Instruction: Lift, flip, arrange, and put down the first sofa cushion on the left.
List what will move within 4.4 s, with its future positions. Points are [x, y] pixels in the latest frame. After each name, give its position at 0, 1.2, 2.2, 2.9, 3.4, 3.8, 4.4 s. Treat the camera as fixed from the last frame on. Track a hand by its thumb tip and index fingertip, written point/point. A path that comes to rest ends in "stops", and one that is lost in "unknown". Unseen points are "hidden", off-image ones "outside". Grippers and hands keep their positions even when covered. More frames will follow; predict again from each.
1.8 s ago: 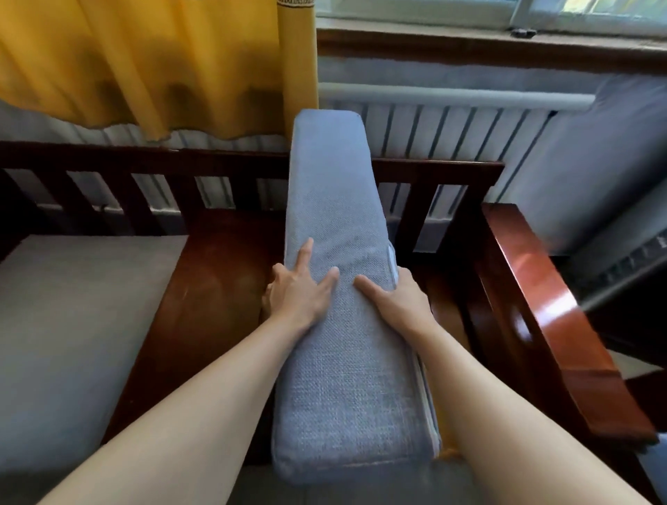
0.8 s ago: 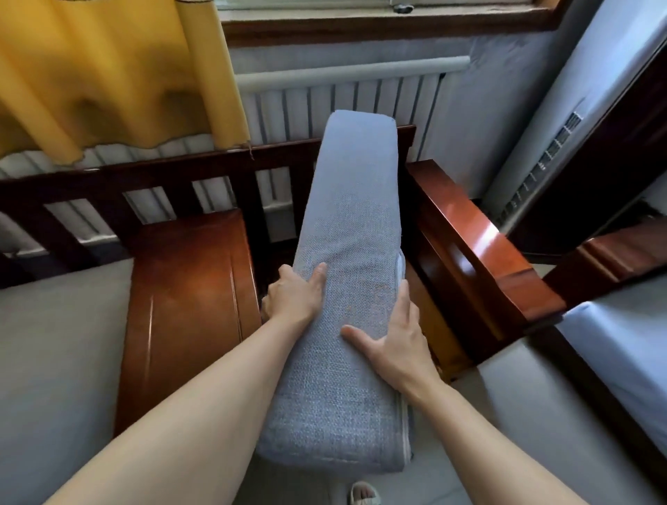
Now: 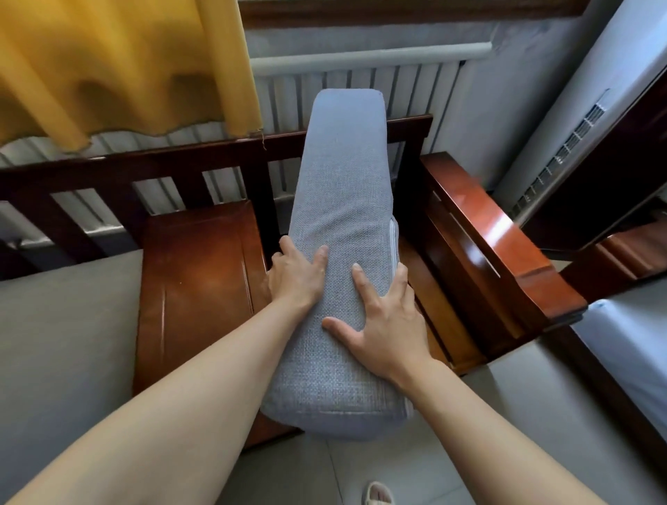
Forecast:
blue-grey sofa seat cushion: [340, 266] [275, 256] [264, 308] [264, 312] [262, 311] [289, 304] [303, 299]
left hand: [321, 242]/[287, 241] [240, 255]/[215, 274] [203, 332]/[187, 362] [195, 346]/[187, 373] [194, 351]/[187, 375] [225, 349]/[224, 375] [242, 346]/[226, 356]
right hand: [322, 318]/[356, 257] [268, 398]/[270, 293] [258, 429]/[239, 350] [270, 436]/[244, 371] [272, 449]/[239, 380] [288, 428]/[260, 369] [288, 419]/[274, 356]

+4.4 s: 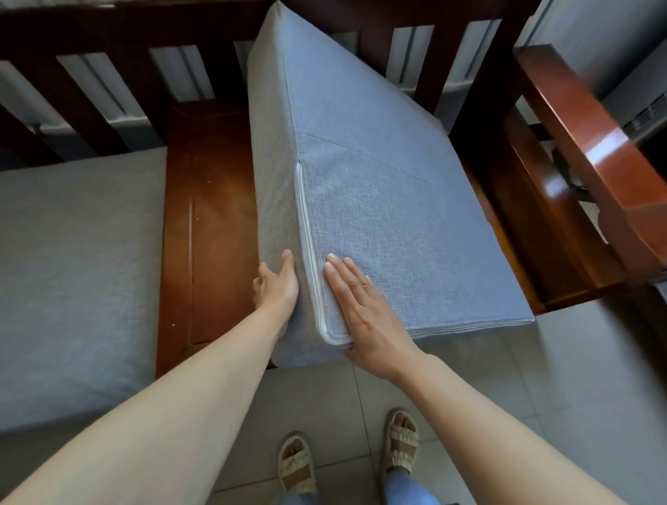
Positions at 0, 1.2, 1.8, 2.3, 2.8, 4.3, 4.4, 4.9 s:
blue-grey sofa seat cushion: [365, 198] [426, 193] [409, 176] [382, 137] [379, 118] [399, 159] [392, 166] [408, 199]
left hand: [283, 249]/[262, 262] [436, 328]/[452, 269] [405, 199]/[396, 168] [361, 110]/[354, 86] [349, 56]/[338, 30] [357, 139]/[335, 119] [354, 139]/[338, 108] [378, 204]/[359, 169]
right hand: [336, 338]/[327, 261] [476, 307]/[467, 269] [408, 219]/[407, 186] [362, 131]/[360, 106] [357, 74]/[355, 63] [371, 144]/[363, 121] [363, 145]/[359, 126] [385, 218]/[383, 195]

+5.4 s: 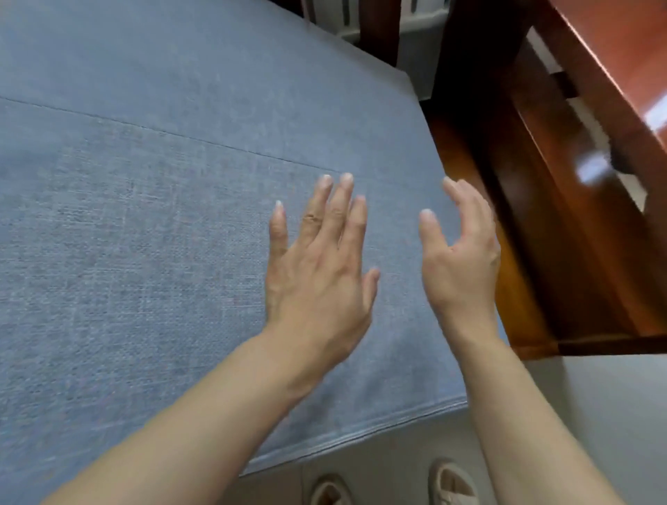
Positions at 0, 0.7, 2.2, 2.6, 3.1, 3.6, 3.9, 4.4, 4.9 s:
blue-grey sofa seat cushion: [219, 198] [219, 198] outside outside outside hidden hidden hidden outside
left hand: [374, 252]/[356, 182] [365, 305]/[325, 242] outside/[15, 331] outside/[12, 327] outside unknown
right hand: [434, 212]/[453, 179] [414, 320]/[431, 270] outside outside unknown

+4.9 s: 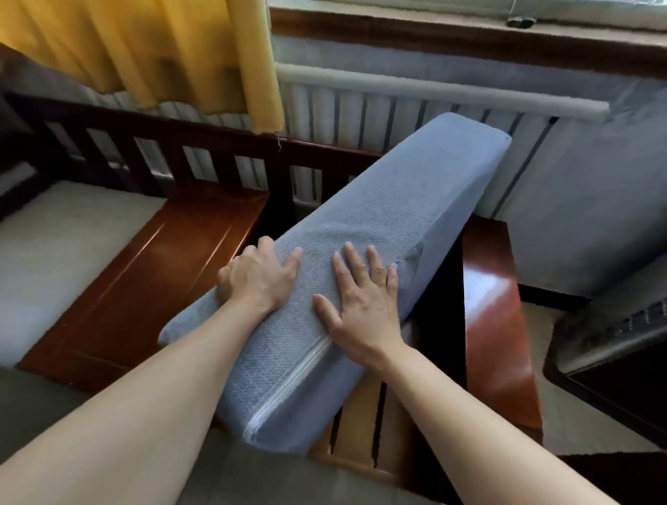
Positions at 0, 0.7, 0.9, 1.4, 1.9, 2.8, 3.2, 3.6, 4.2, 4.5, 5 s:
blue-grey sofa seat cushion: [339, 271] [364, 329] [370, 359] [401, 377] [443, 370] [389, 367] [382, 359] [373, 358] [308, 364] [330, 350] [369, 371]
left hand: [296, 247]/[268, 250] [285, 324]/[243, 335] [294, 370]/[249, 379] [349, 426]/[297, 448] [420, 420]/[372, 447] [353, 417]/[298, 439] [334, 413]/[279, 434] [312, 405]/[266, 422] [215, 462]/[155, 503] [268, 390]/[224, 412] [345, 383]/[329, 335]
right hand: [313, 294]/[330, 247] [381, 415]/[338, 345] [394, 439]/[347, 391] [431, 437]/[401, 405] [465, 430]/[448, 393] [414, 460]/[375, 373] [361, 414]/[369, 336] [360, 414]/[385, 331] [282, 457]/[324, 340] [331, 393]/[358, 307] [355, 356]/[393, 317]

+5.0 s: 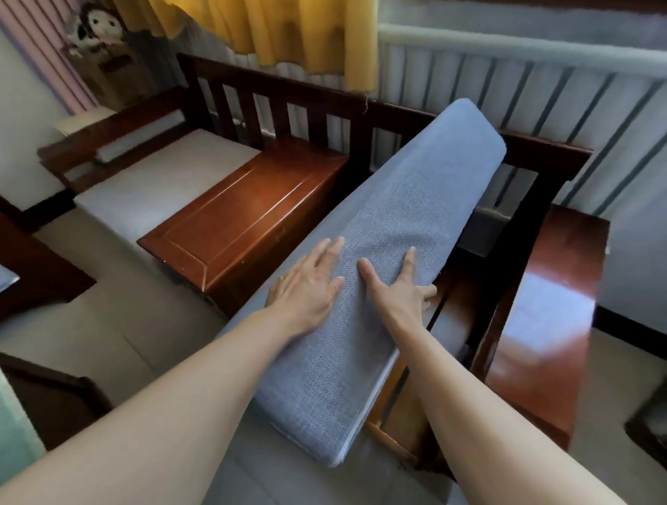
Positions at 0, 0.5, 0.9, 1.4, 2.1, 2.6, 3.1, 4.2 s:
blue-grey sofa seat cushion: [370, 276] [387, 274] [382, 263] [383, 247] [398, 278] [402, 291] [399, 295] [368, 293]
left hand: [343, 272]/[340, 230] [418, 249]/[430, 241] [449, 254]/[453, 260] [457, 256]/[449, 265] [485, 315]/[476, 319] [485, 326]/[473, 328] [480, 338]/[469, 337] [394, 325]/[413, 316]
right hand: [359, 256]/[412, 245] [418, 258]/[454, 264] [442, 263]/[472, 279] [412, 275]/[460, 282] [436, 326]/[448, 342] [455, 337]/[457, 355] [455, 349]/[455, 362] [405, 337]/[432, 331]

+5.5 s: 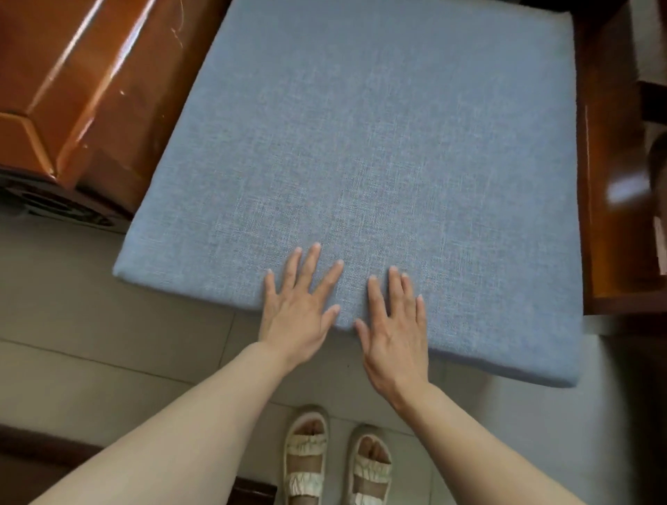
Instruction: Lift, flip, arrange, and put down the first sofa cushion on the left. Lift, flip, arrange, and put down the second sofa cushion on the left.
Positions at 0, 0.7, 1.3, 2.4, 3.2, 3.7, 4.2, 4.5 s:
blue-grey sofa seat cushion: [370, 172] [365, 191] [362, 166] outside stops
left hand: [339, 300]/[338, 256] [334, 309]/[332, 270] [344, 270]/[343, 235] [370, 351]/[338, 201] unknown
right hand: [358, 319]/[372, 281] [353, 314]/[367, 280] [358, 278]/[375, 247] [471, 347]/[476, 220] unknown

